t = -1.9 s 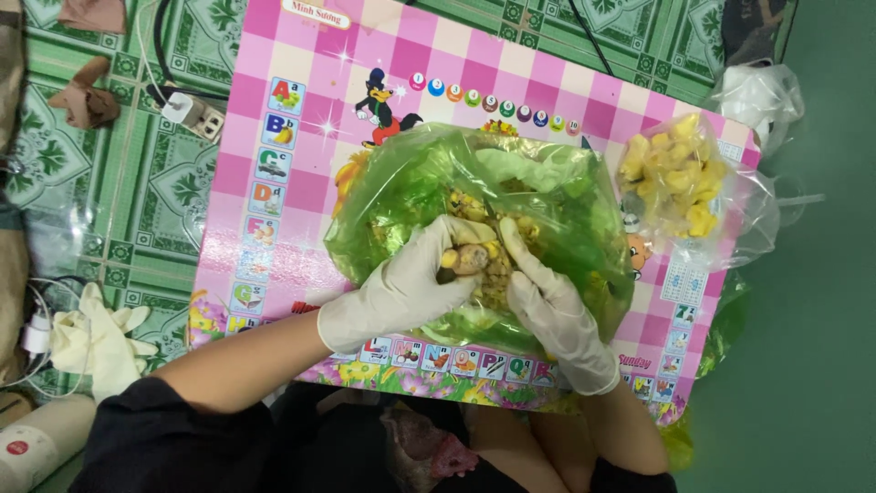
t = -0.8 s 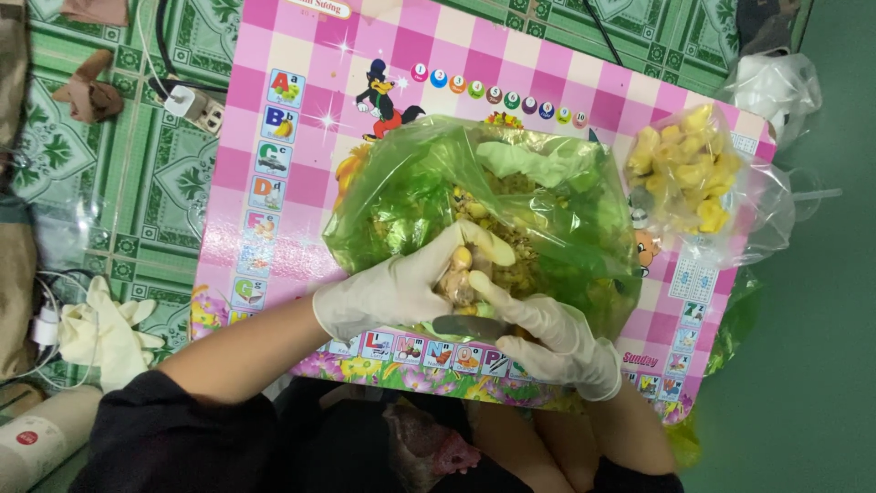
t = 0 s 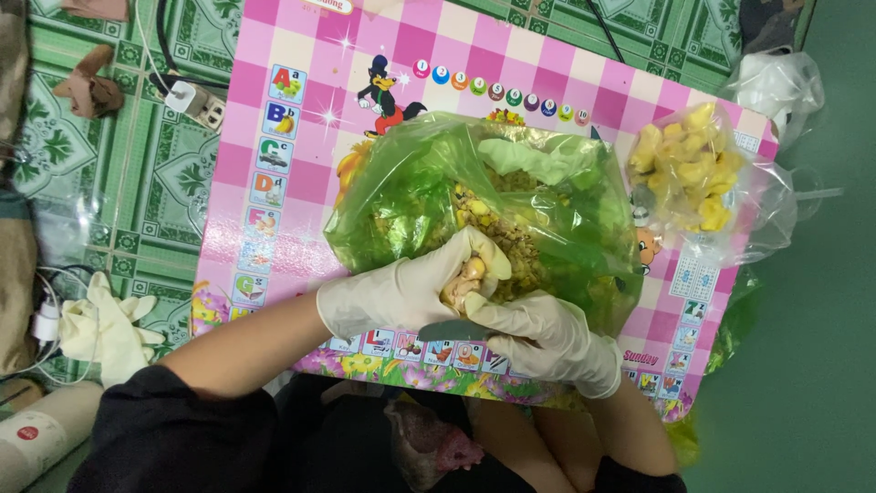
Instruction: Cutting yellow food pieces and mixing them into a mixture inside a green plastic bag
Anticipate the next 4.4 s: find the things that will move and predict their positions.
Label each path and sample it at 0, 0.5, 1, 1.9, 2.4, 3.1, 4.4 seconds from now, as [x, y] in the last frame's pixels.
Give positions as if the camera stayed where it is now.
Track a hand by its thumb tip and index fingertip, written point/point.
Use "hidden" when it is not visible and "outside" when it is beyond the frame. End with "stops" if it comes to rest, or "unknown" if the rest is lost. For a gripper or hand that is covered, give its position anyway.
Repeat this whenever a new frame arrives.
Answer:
partly peeled ginger piece: [465, 283] [472, 255] [476, 245] [479, 281] [480, 289] [483, 252] [478, 262]
yellow-handled knife: [495, 331] [502, 303] [527, 274] [513, 324] [509, 322] [514, 290] [524, 304]
left hand: [482, 320]/[490, 264] [475, 292]/[482, 234] [482, 286]/[495, 202] [482, 361]/[526, 257] [494, 325]/[529, 270] [500, 292]/[519, 217] [478, 326]/[524, 227]
right hand: [491, 346]/[473, 315] [508, 318]/[491, 281] [525, 282]/[515, 222] [507, 340]/[514, 281] [501, 339]/[509, 281] [496, 305]/[511, 234] [514, 316]/[517, 267]

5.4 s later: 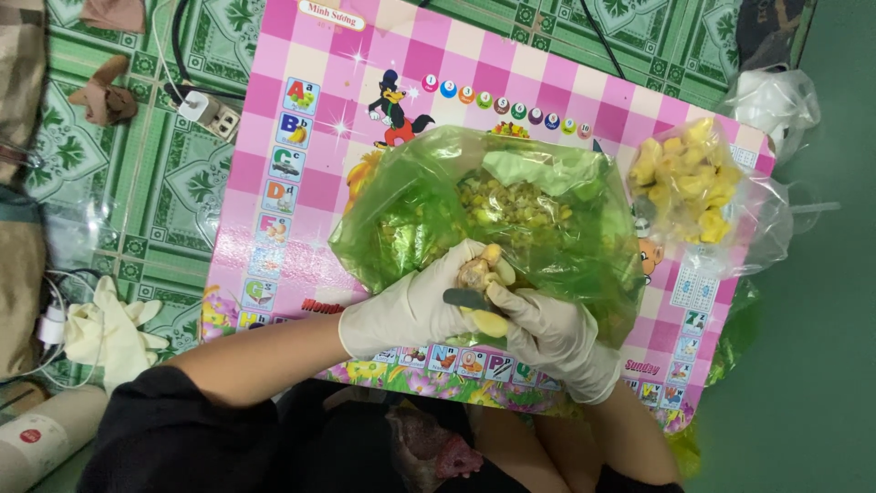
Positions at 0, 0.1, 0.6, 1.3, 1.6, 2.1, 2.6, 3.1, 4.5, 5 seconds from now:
partly peeled ginger piece: [479, 273] [479, 275] [477, 287] [479, 283] [477, 271] [476, 267] [474, 266] [429, 185] [453, 217] [447, 166]
yellow-handled knife: [504, 311] [504, 307] [515, 326] [514, 322] [502, 312] [495, 305] [506, 294] [510, 268] [534, 225] [519, 204]
green plastic bag with peelings: [490, 236] [490, 236] [490, 236] [490, 236] [490, 236] [490, 236] [490, 236] [486, 231] [494, 235] [496, 213]
left hand: [496, 335]/[501, 275] [498, 333]/[500, 280] [474, 361]/[485, 279] [473, 340]/[481, 267] [486, 297]/[489, 270] [500, 323]/[493, 264] [500, 323]/[488, 258] [435, 213]/[446, 187] [475, 224]/[445, 216] [475, 184]/[453, 167]
right hand: [508, 326]/[496, 279] [508, 325]/[498, 280] [509, 340]/[496, 289] [510, 336]/[491, 294] [504, 328]/[484, 287] [498, 315]/[486, 289] [518, 324]/[504, 272] [523, 295]/[508, 254] [544, 244]/[543, 193] [487, 216]/[491, 186]

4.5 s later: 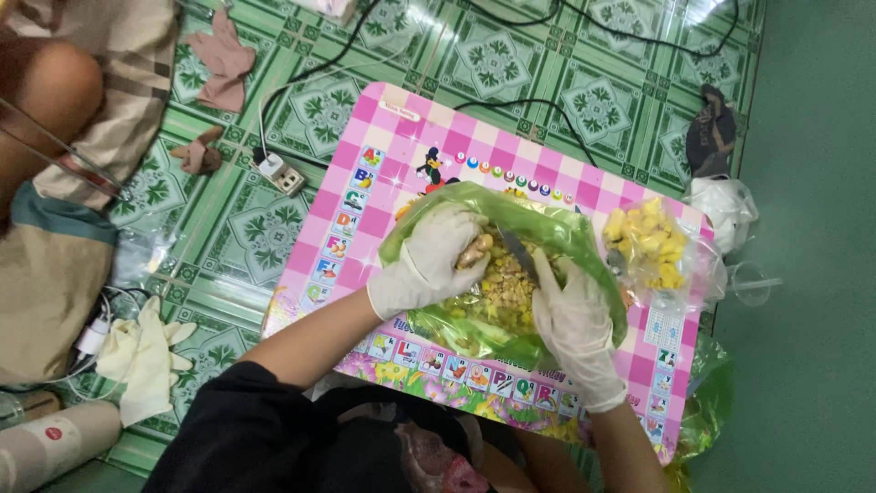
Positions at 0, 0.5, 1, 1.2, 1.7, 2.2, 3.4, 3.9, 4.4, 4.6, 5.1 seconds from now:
partly peeled ginger piece: [474, 252] [467, 223] [454, 224] [454, 235] [461, 237] [476, 232] hidden hidden [492, 216] [497, 210] [494, 261]
yellow-handled knife: [534, 274] [521, 256] [513, 258] [510, 261] [526, 270] [543, 261] [542, 243] [547, 258] [552, 273] [557, 278] [566, 273]
green plastic bag with peelings: [502, 274] [504, 262] [492, 271] [486, 276] [494, 277] [510, 269] [501, 250] [517, 260] [506, 267] [510, 264] [514, 269]
left hand: [490, 258]/[468, 251] [488, 238]/[471, 225] [475, 238]/[464, 224] [465, 245]/[457, 233] [476, 252]/[463, 232] [495, 247]/[479, 230] [457, 281]/[446, 265] [489, 306]/[480, 293] [519, 217]/[501, 218] [523, 218]/[507, 209] [514, 293]/[505, 271]
right hand: [542, 290]/[540, 248] [497, 264]/[500, 241] [521, 268]/[514, 271] [514, 287]/[490, 274] [481, 307]/[447, 298] [546, 275]/[507, 255] [565, 253]/[538, 235] [541, 268]/[535, 254] [548, 292]/[569, 280] [563, 306]/[573, 288] [551, 281]/[552, 286]

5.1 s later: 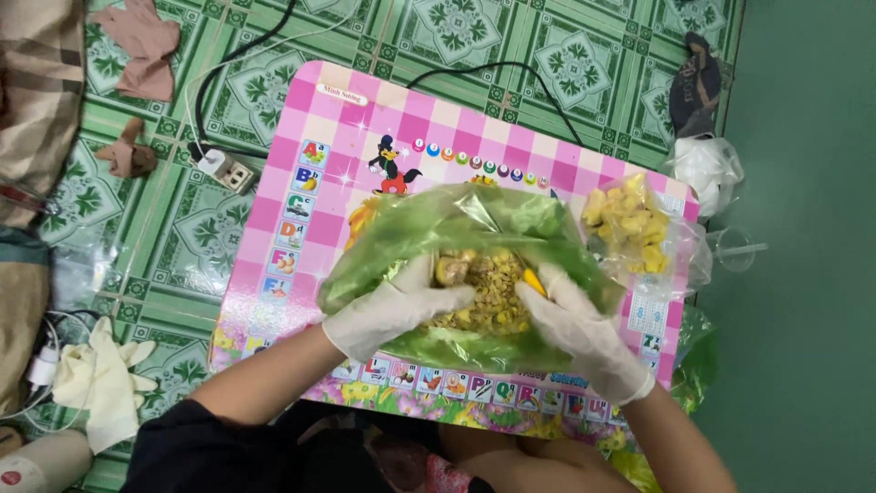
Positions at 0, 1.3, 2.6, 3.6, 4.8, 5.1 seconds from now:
partly peeled ginger piece: [453, 268] [433, 269] [375, 210] [432, 292] [428, 316] [430, 314]
yellow-handled knife: [527, 275] [505, 288] [503, 321] [480, 312] [453, 328] [451, 323]
green plastic bag with peelings: [472, 277] [450, 270] stops
left hand: [476, 301]/[466, 277] [451, 309]/[458, 234] [393, 228]/[388, 170] [439, 341]/[470, 270] [453, 340]/[453, 321] [457, 338]/[458, 317]
right hand: [511, 286]/[515, 290] [509, 285]/[490, 287] [510, 336]/[492, 321] [489, 336]/[475, 274] [472, 343]/[453, 294] [473, 340]/[446, 290]

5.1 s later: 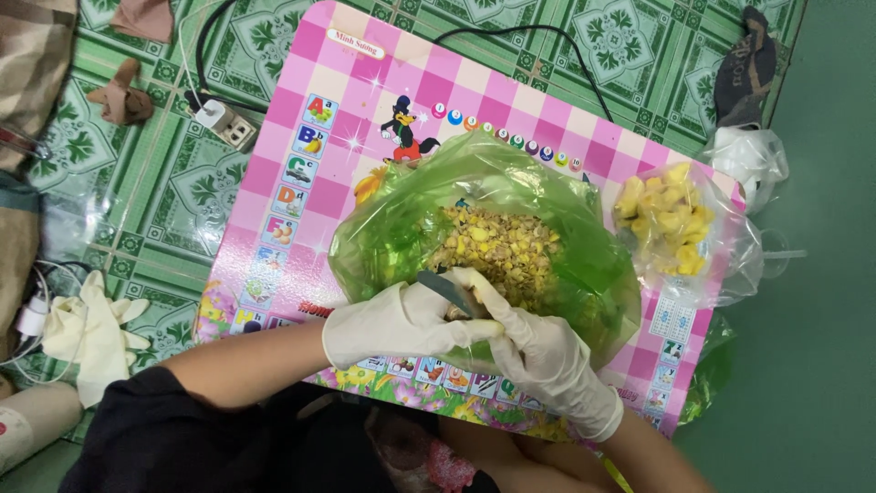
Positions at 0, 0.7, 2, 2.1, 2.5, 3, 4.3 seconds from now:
partly peeled ginger piece: [458, 305] [463, 285] [470, 303] [471, 302] [467, 308] [473, 284] [466, 302]
yellow-handled knife: [478, 316] [518, 282] [486, 328] [487, 326] [497, 319] [529, 284] [494, 317]
left hand: [486, 336]/[489, 313] [489, 333]/[476, 287] [484, 342]/[484, 310] [483, 344]/[491, 312] [476, 333]/[481, 316] [478, 313]/[495, 281] [478, 336]/[483, 297]
right hand: [498, 335]/[478, 281] [525, 304]/[514, 249] [497, 344]/[484, 283] [494, 341]/[484, 284] [500, 324]/[493, 284] [530, 314]/[528, 253] [500, 334]/[499, 265]

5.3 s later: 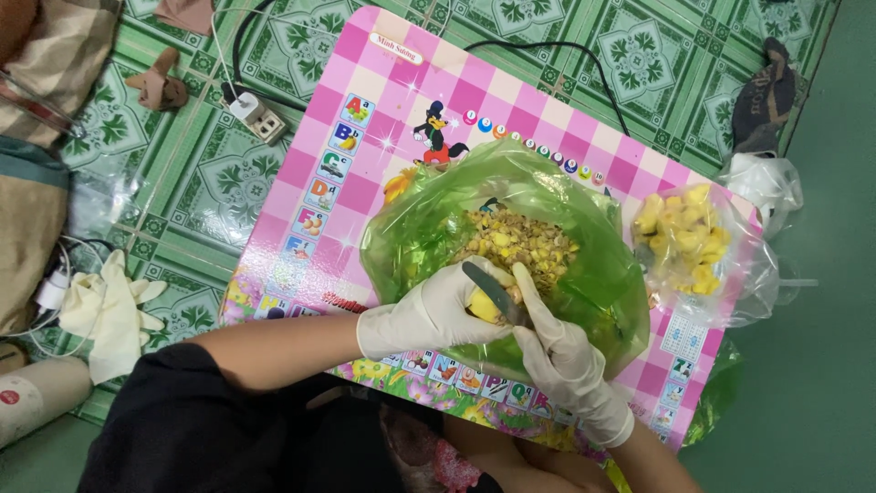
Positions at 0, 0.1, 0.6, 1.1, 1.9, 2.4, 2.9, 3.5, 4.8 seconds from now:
yellow-handled knife: [515, 316] [515, 317] [516, 310] [542, 326] [551, 323] [552, 326] [548, 327] [555, 324] [604, 281]
left hand: [504, 334]/[508, 306] [503, 332]/[507, 307] [500, 329]/[504, 300] [505, 325]/[511, 292] [506, 314]/[519, 282] [502, 327]/[507, 287] [504, 326]/[511, 291] [504, 323]/[510, 287] [638, 428]/[635, 376]
right hand: [521, 337]/[523, 272] [521, 335]/[521, 272] [520, 325]/[519, 275] [539, 318]/[529, 269] [550, 304]/[536, 321] [551, 303]/[538, 299] [541, 299]/[527, 303] [547, 297]/[535, 312] [712, 427]/[733, 223]

